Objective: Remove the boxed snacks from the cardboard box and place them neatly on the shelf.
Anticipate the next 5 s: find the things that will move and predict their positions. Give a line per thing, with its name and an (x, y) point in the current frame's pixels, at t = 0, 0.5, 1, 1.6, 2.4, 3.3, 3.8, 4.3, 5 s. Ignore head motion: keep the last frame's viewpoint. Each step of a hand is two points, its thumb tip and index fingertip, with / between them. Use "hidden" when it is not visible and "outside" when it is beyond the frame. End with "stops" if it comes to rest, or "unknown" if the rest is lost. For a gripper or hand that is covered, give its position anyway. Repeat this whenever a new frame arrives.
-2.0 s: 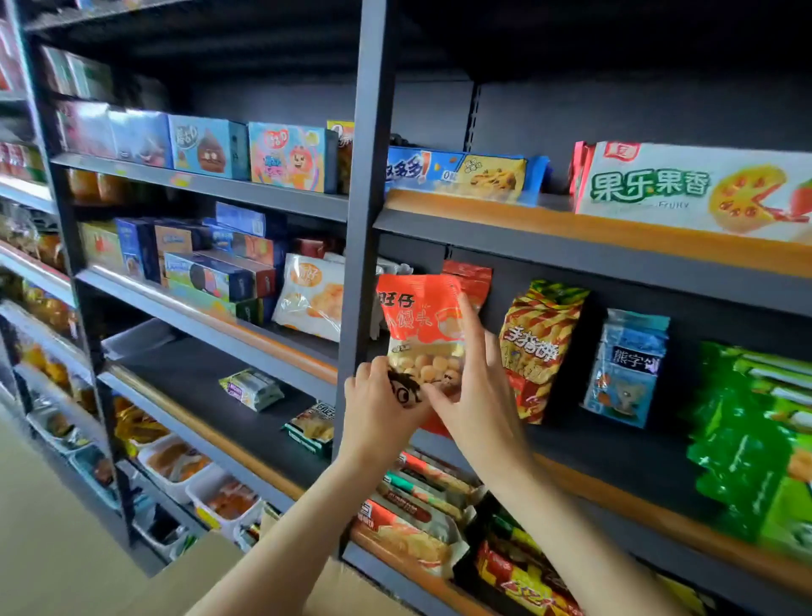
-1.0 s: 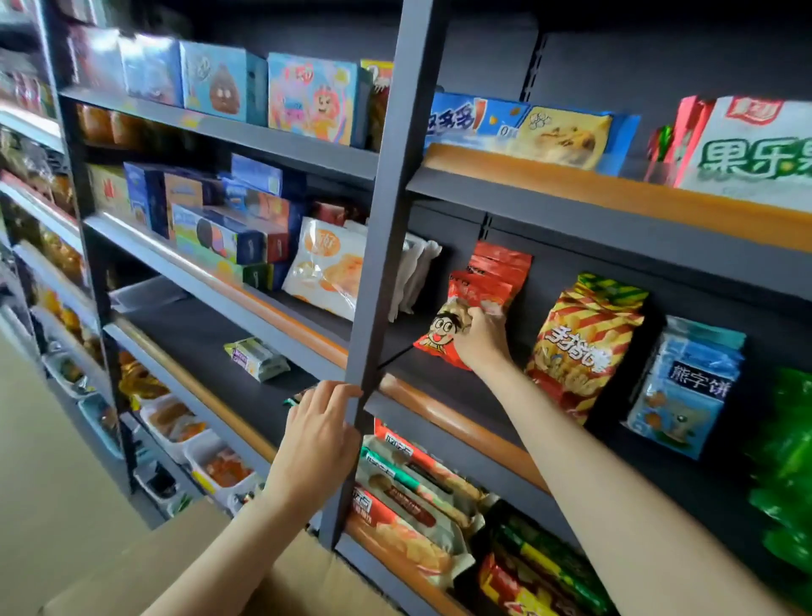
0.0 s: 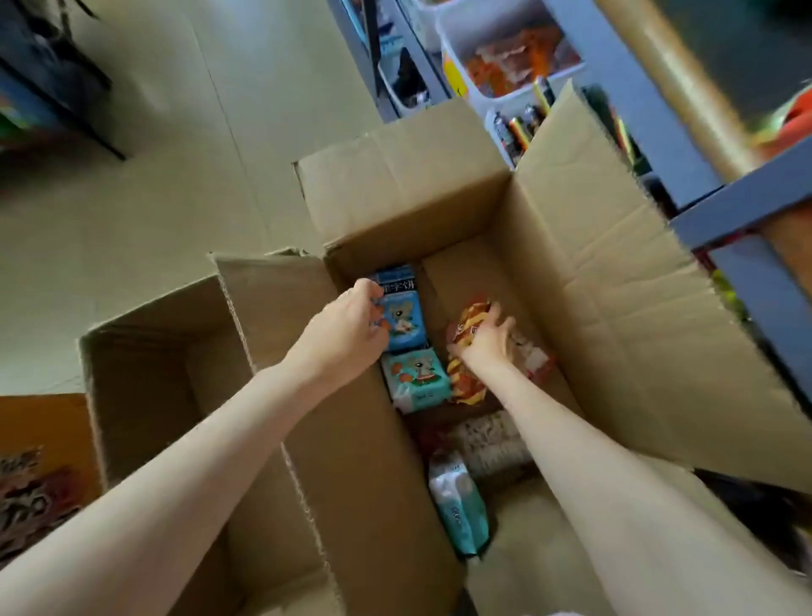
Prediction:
yellow and red striped finger biscuit bag: (469, 353) (513, 204) hidden hidden hidden hidden hidden hidden hidden
left hand: (375, 321)/(379, 288) (514, 201)/(457, 180) unknown
right hand: (453, 344)/(499, 302) (482, 220)/(587, 76) unknown

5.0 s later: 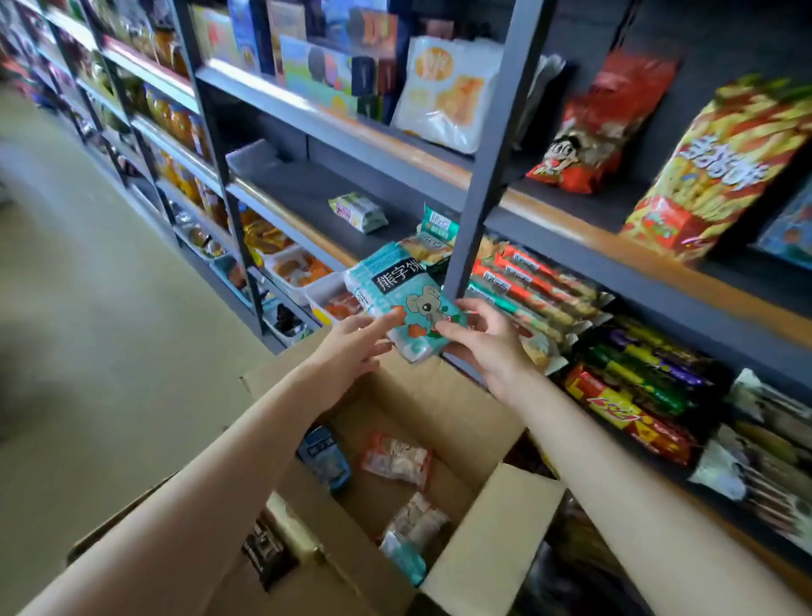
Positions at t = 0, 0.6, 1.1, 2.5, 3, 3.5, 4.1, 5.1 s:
teal koala biscuit bag: (406, 300) (811, 261) outside outside stops
teal koala biscuit bag: (403, 556) (403, 556) (403, 556) (403, 556) (402, 556) (390, 374) (693, 244) outside
left hand: (409, 309)/(396, 320) outside/(785, 215) outside (424, 402)/(427, 375) (324, 461)/(326, 453) (366, 410)/(355, 359) (652, 322)/(683, 254) (557, 346)/(566, 327)
right hand: (434, 325)/(444, 306) outside outside (517, 398)/(502, 373) (397, 548)/(405, 529) (403, 356)/(406, 354) (718, 294)/(771, 181) (761, 218)/(759, 184)

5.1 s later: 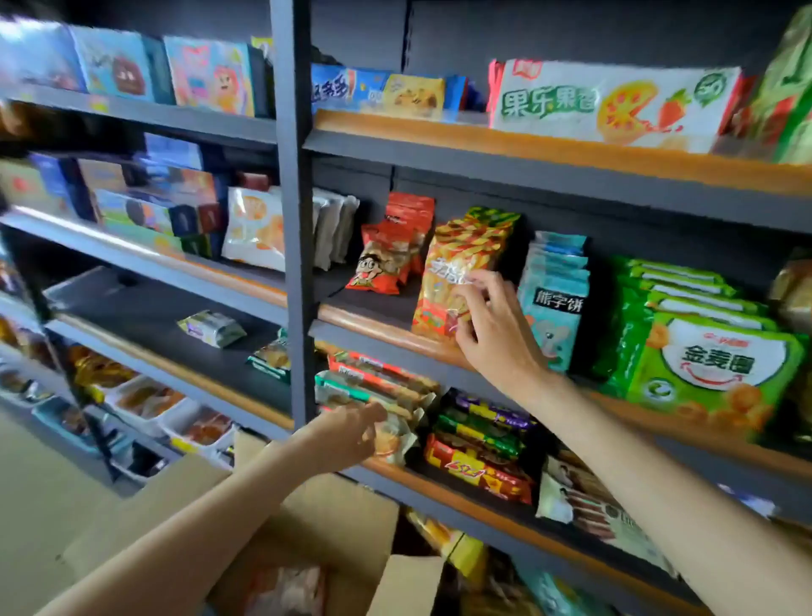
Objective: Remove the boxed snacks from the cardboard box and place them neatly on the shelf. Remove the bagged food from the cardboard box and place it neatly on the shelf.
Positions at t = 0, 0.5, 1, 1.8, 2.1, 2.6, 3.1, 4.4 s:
red Wangzai snack bag: (285, 592) (285, 592) (270, 592) (325, 323) (381, 246) (379, 253) (380, 244) (380, 244)
red Wangzai snack bag: outside outside outside outside outside outside outside (215, 440)
left hand: (373, 436)/(383, 415) (169, 586)/(175, 570) (177, 585)/(182, 572) (307, 355)/(292, 309) (351, 291)/(345, 240) (358, 292)/(362, 276) (242, 406)/(255, 391) (219, 415)/(231, 432)
right hand: (466, 315)/(461, 292) (283, 586)/(280, 566) (281, 607)/(271, 571) (317, 332)/(336, 319) (380, 252)/(393, 245) (381, 264)/(405, 239) (310, 370)/(293, 351) (239, 481)/(237, 470)

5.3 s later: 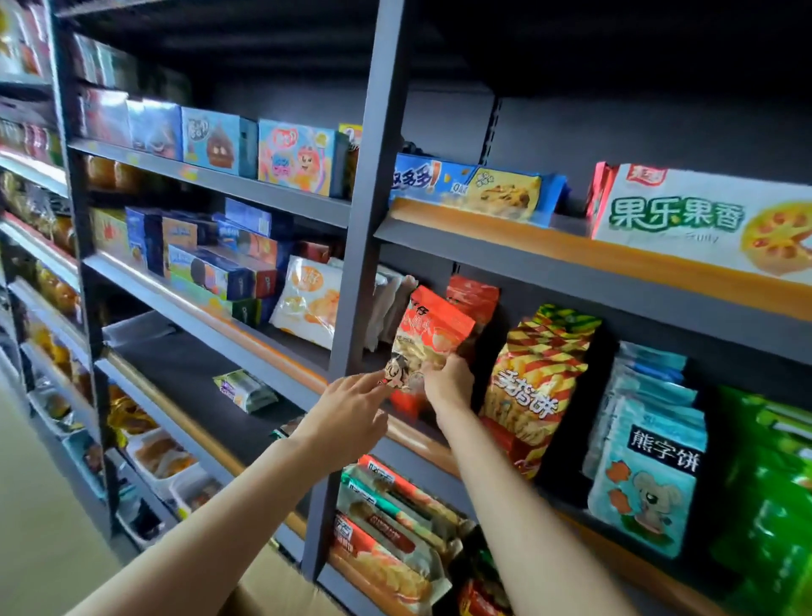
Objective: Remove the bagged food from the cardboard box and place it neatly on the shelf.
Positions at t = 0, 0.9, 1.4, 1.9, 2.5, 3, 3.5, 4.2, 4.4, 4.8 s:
red Wangzai snack bag: (426, 349) hidden hidden (401, 359) stops
blue koala biscuit bag: outside outside outside (201, 580) (599, 463) (603, 441) (596, 436) (652, 447) (648, 477) (651, 477)
left hand: (390, 401)/(402, 368) outside outside outside/(206, 590) (543, 493)/(549, 430) (483, 438)/(499, 419) (524, 420)/(524, 377) (614, 469)/(603, 414) (605, 498)/(589, 450) outside/(443, 572)
right hand: (429, 361)/(434, 362) outside outside outside/(237, 536) (586, 487)/(635, 404) (602, 450)/(637, 399) (594, 443)/(626, 384) (651, 457)/(684, 417) (654, 487)/(714, 411) (522, 543)/(533, 472)

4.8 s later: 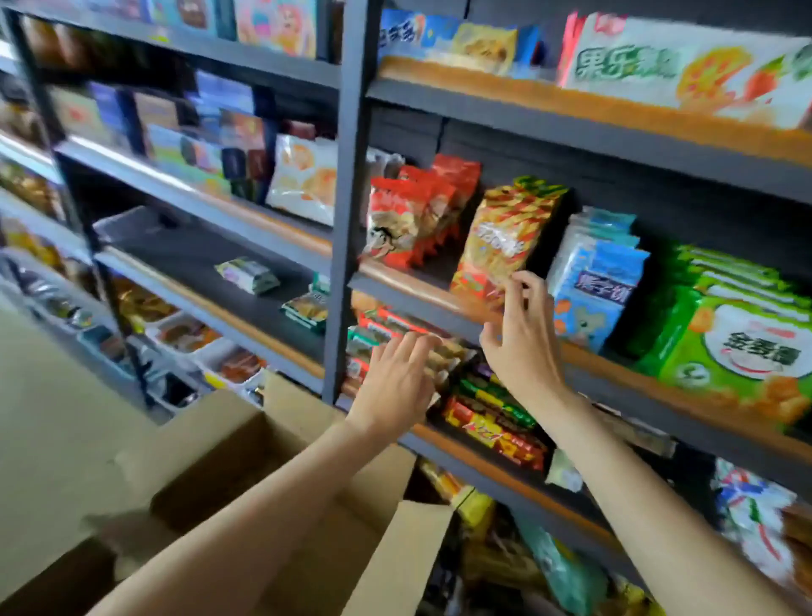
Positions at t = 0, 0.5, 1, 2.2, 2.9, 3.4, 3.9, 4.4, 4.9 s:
dark brown biscuit pack: outside outside outside (488, 471) (602, 507) (615, 527) stops
pale yellow soda cracker pack: hidden (158, 603) (158, 603) (158, 603) (158, 603) (158, 603) (158, 603) outside outside
left hand: (422, 383)/(435, 351) outside outside (457, 443)/(463, 421) (546, 516)/(552, 489) (326, 585)/(326, 548) outside outside outside
right hand: (491, 329)/(501, 282) outside outside (529, 485)/(524, 453) (656, 525)/(644, 504) (407, 533)/(388, 516) outside outside outside

